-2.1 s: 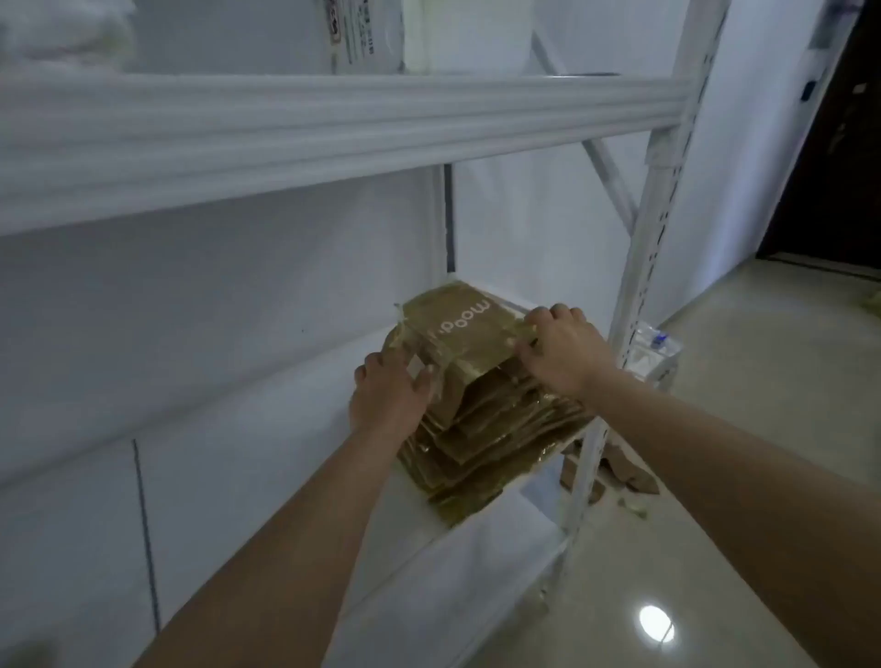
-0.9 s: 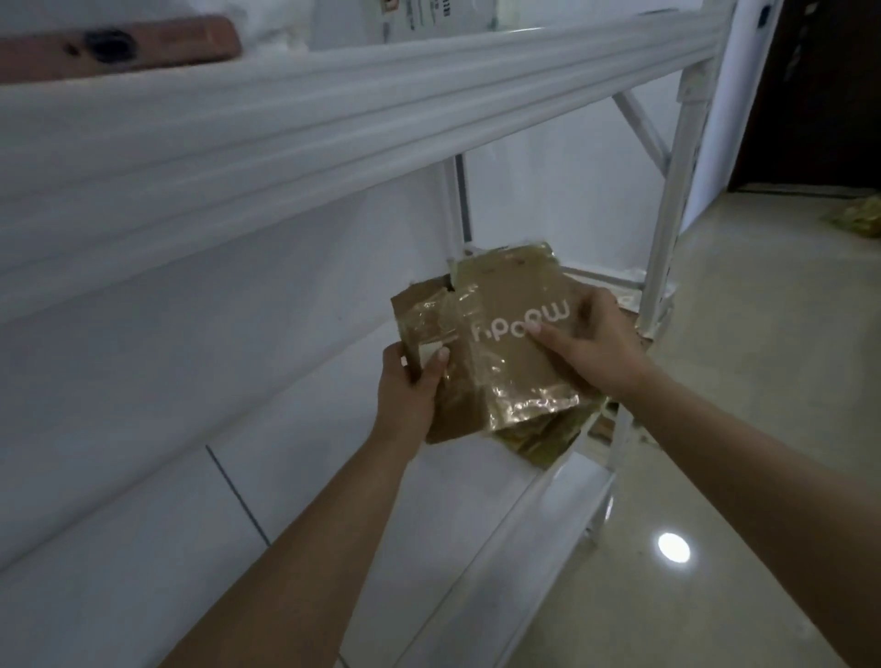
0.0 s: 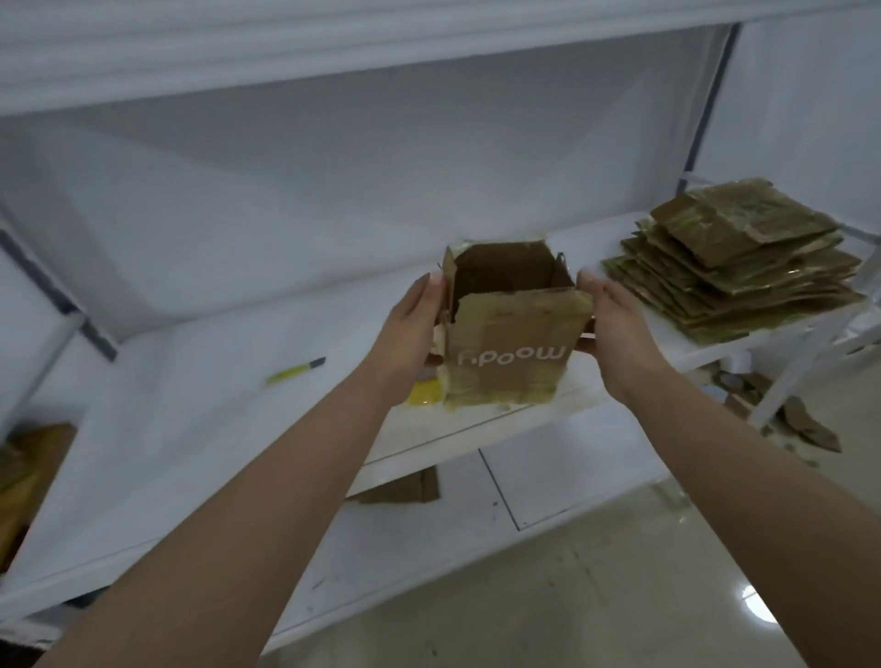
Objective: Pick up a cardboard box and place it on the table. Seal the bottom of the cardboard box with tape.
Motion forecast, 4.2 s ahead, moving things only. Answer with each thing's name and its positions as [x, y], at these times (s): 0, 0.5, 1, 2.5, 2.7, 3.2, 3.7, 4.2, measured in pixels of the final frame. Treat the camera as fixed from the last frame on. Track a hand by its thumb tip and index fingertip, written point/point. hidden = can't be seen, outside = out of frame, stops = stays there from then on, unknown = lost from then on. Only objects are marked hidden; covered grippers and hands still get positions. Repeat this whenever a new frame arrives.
small brown "moody" cardboard box: [509, 331] [239, 366] [196, 411] [193, 412] [198, 412] [210, 405] stops
yellow roll of packing tape: [425, 393] [425, 393] [425, 393] [425, 393] [425, 393] [425, 393] [419, 372] [403, 406]
left hand: [436, 268]/[463, 274] [192, 309]/[229, 311] [187, 373]/[200, 350] [193, 379]/[198, 356] [195, 380]/[199, 356] [228, 385]/[253, 341] stops
right hand: [582, 267]/[563, 288] [310, 305]/[298, 319] [266, 364]/[248, 346] [252, 346]/[246, 361] [251, 367]/[252, 364] [325, 339]/[327, 334] [395, 399]/[385, 353] [370, 443]/[359, 393]

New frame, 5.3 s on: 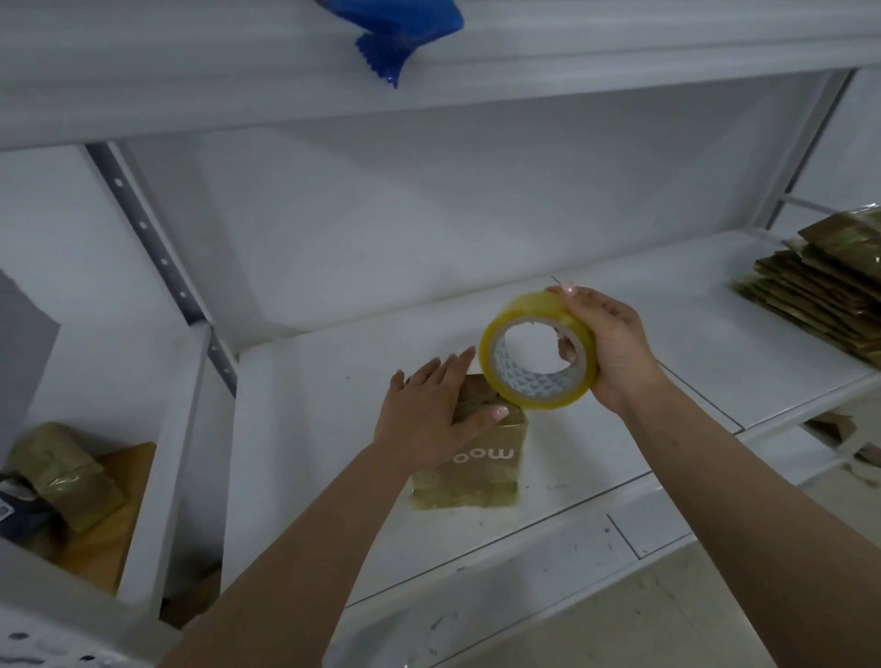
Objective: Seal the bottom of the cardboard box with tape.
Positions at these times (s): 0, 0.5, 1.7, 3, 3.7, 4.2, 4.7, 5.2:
yellow roll of packing tape: [538, 353] [541, 368] [537, 331] [522, 320] [511, 294] [500, 310] [506, 343] [495, 349]
left hand: [500, 406]/[470, 349] [490, 396]/[482, 374] [498, 353]/[483, 337] [432, 322]/[438, 337] [443, 291]/[438, 308] [403, 308]/[405, 328] [375, 342]/[381, 357] [368, 346]/[378, 358]
right hand: [563, 284]/[544, 296] [546, 307]/[525, 305] [573, 304]/[550, 302] [529, 246]/[530, 301] [536, 229]/[511, 248] [496, 268]/[508, 308] [482, 298]/[482, 310] [465, 303]/[468, 313]

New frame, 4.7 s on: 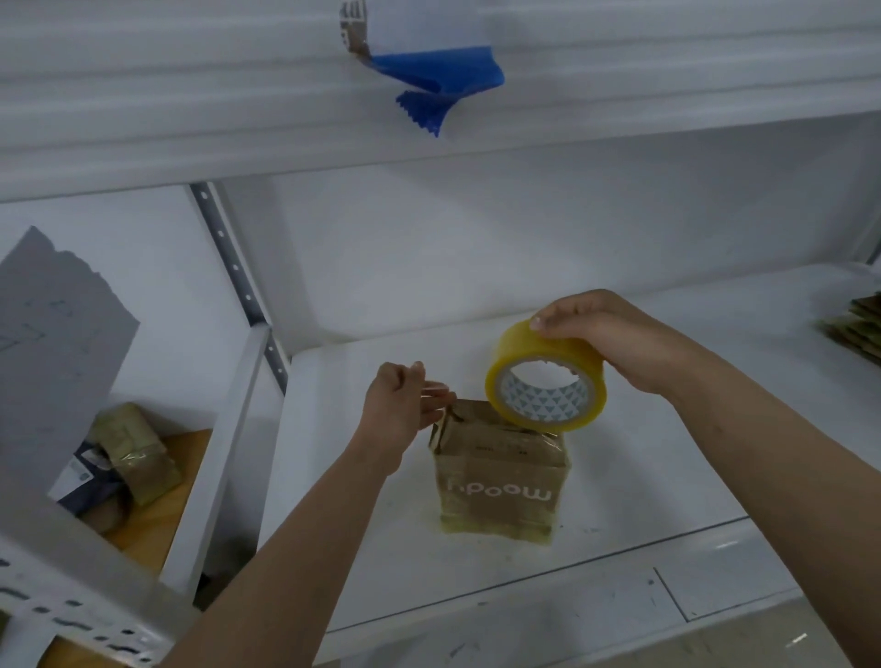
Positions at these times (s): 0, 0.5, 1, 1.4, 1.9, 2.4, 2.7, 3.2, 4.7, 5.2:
small brown "moody" cardboard box: [500, 472] [500, 472] [500, 472] [500, 472] [500, 477] [501, 476] [501, 476] [506, 476] [512, 471] [542, 446]
yellow roll of packing tape: [545, 377] [537, 382] [547, 403] [537, 405] [524, 405] [525, 406] [526, 407] [526, 402] [651, 491] [629, 491]
left hand: [415, 360]/[420, 376] [407, 363]/[417, 376] [430, 369]/[436, 385] [400, 374]/[394, 396] [431, 456]/[442, 460] [425, 459]/[424, 460] [436, 448]/[439, 448] [519, 482]/[495, 383] [551, 474]/[544, 394] [421, 406]/[425, 395]
right hand: [525, 327]/[525, 339] [507, 330]/[510, 340] [513, 345]/[516, 355] [491, 350]/[503, 362] [466, 354]/[479, 363] [469, 350]/[483, 359] [470, 350]/[483, 359] [528, 362]/[520, 379] [571, 435]/[622, 459] [573, 435]/[573, 442]

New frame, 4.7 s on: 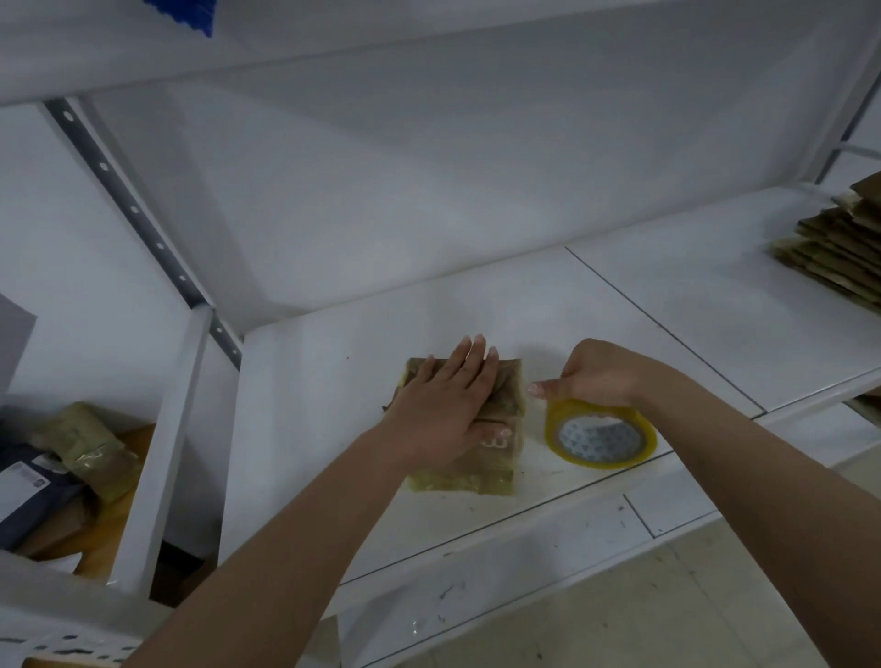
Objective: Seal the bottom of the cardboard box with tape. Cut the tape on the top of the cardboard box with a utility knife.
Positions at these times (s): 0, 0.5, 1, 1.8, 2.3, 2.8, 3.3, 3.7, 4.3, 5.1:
small brown "moody" cardboard box: [465, 427] [490, 399] [490, 399] [490, 399] [490, 399] [499, 411] [503, 412] [511, 413] [524, 411] [527, 396]
yellow roll of packing tape: [600, 430] [579, 432] [636, 429] [598, 423] [598, 430] [600, 430] [653, 450] [660, 430] [661, 431] [659, 415]
yellow utility knife: hidden hidden hidden [414, 391] [471, 362] [560, 319] [550, 341] [563, 368] [567, 341] [550, 355]
left hand: [503, 425]/[493, 346] [371, 373]/[377, 361] [441, 389]/[441, 351] [408, 401]/[403, 382] [390, 413]/[401, 420] [563, 323]/[566, 349] [552, 339]/[553, 368] [561, 361]/[549, 389] [559, 341]/[554, 370] [549, 398]/[557, 369]
right hand: [521, 384]/[573, 402] [522, 385]/[525, 391] [581, 372]/[583, 380] [555, 367]/[557, 381] [551, 371]/[557, 388] [582, 386]/[561, 383] [580, 395]/[588, 394] [604, 367]/[594, 383] [605, 363]/[611, 388] [607, 351]/[607, 371]

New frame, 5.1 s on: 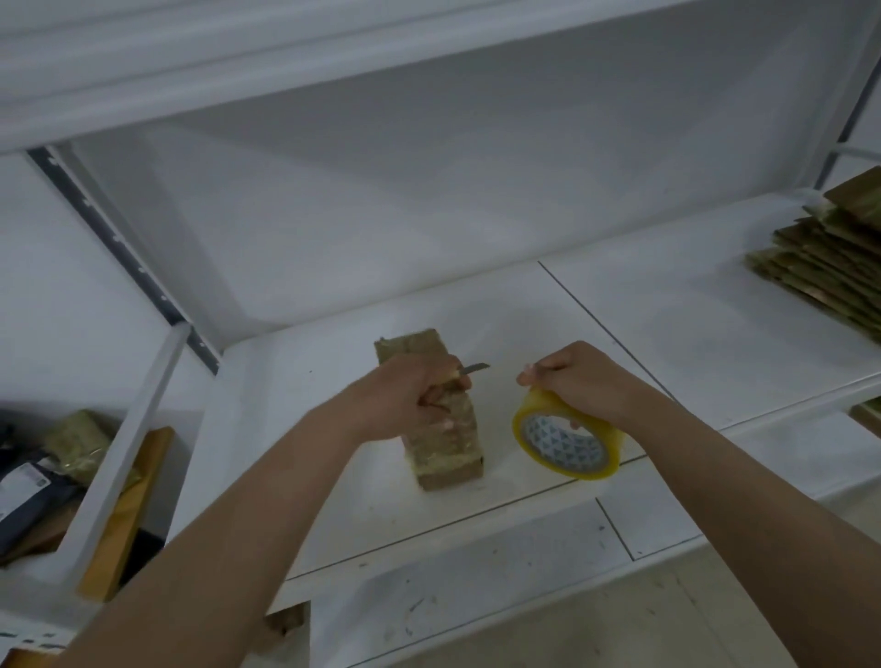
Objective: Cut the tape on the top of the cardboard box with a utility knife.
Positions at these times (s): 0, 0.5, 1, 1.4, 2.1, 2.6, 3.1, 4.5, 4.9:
small brown "moody" cardboard box: [434, 413] [417, 424] [417, 424] [417, 424] [417, 424] [417, 424] [419, 419] [430, 416] [432, 413]
yellow roll of packing tape: [566, 434] [533, 420] [502, 406] [516, 420] [509, 452] [511, 452] [515, 456] [566, 474] [572, 448]
yellow utility knife: [457, 373] [407, 333] [402, 330] [354, 370] [345, 426] [324, 425] [440, 358] [453, 362] [457, 373]
left hand: [453, 416]/[466, 387] [459, 336]/[440, 354] [437, 328]/[421, 368] [372, 356]/[367, 398] [363, 408]/[375, 445] [358, 402]/[348, 440] [442, 344]/[442, 389] [461, 397]/[445, 368] [484, 442]/[447, 365]
right hand: [515, 370]/[521, 389] [481, 347]/[473, 358] [461, 342]/[469, 341] [446, 361]/[476, 368] [438, 400]/[468, 407] [444, 395]/[470, 405] [480, 409]/[476, 407] [511, 424]/[520, 430] [517, 393]/[521, 398]

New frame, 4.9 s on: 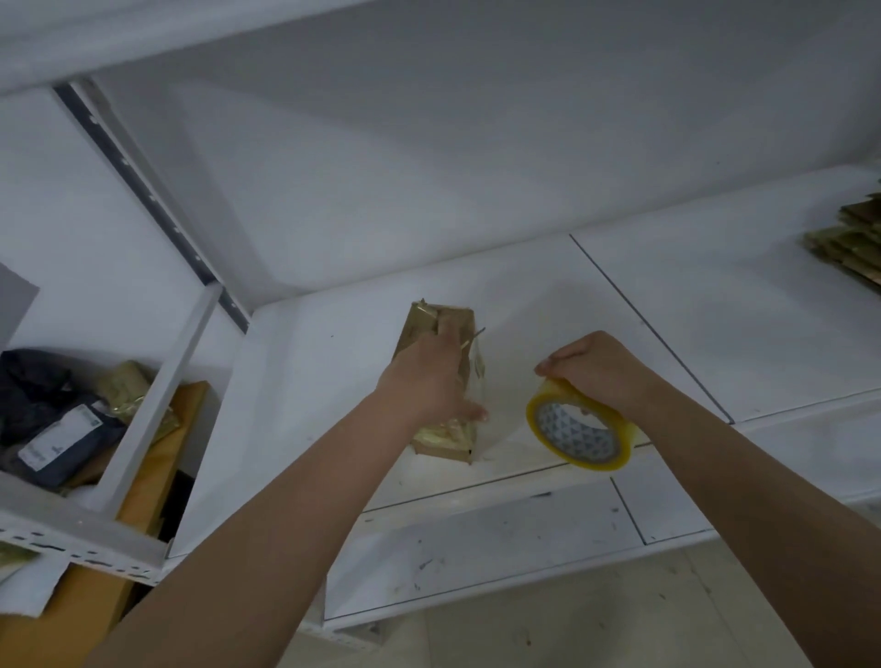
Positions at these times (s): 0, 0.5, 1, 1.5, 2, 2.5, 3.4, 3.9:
small brown "moody" cardboard box: [440, 381] [439, 386] [424, 384] [429, 374] [425, 377] [425, 377] [425, 377] [417, 373]
yellow roll of packing tape: [580, 426] [589, 400] [578, 398] [563, 390] [533, 396] [559, 379] [514, 408] [512, 404]
yellow utility knife: [467, 343] [436, 341] [460, 334] [410, 360] [454, 315] [324, 344] [368, 401] [440, 314]
left hand: [490, 413]/[458, 335] [429, 365]/[437, 332] [470, 374]/[455, 324] [423, 381]/[444, 351] [500, 328]/[478, 349] [357, 341]/[344, 373] [384, 382]/[386, 425] [448, 301]/[437, 359]
right hand: [528, 367]/[531, 372] [545, 337]/[545, 345] [535, 336]/[533, 344] [508, 331]/[501, 333] [484, 328]/[475, 334] [490, 327]/[510, 329] [456, 367]/[475, 365] [475, 361]/[472, 362]

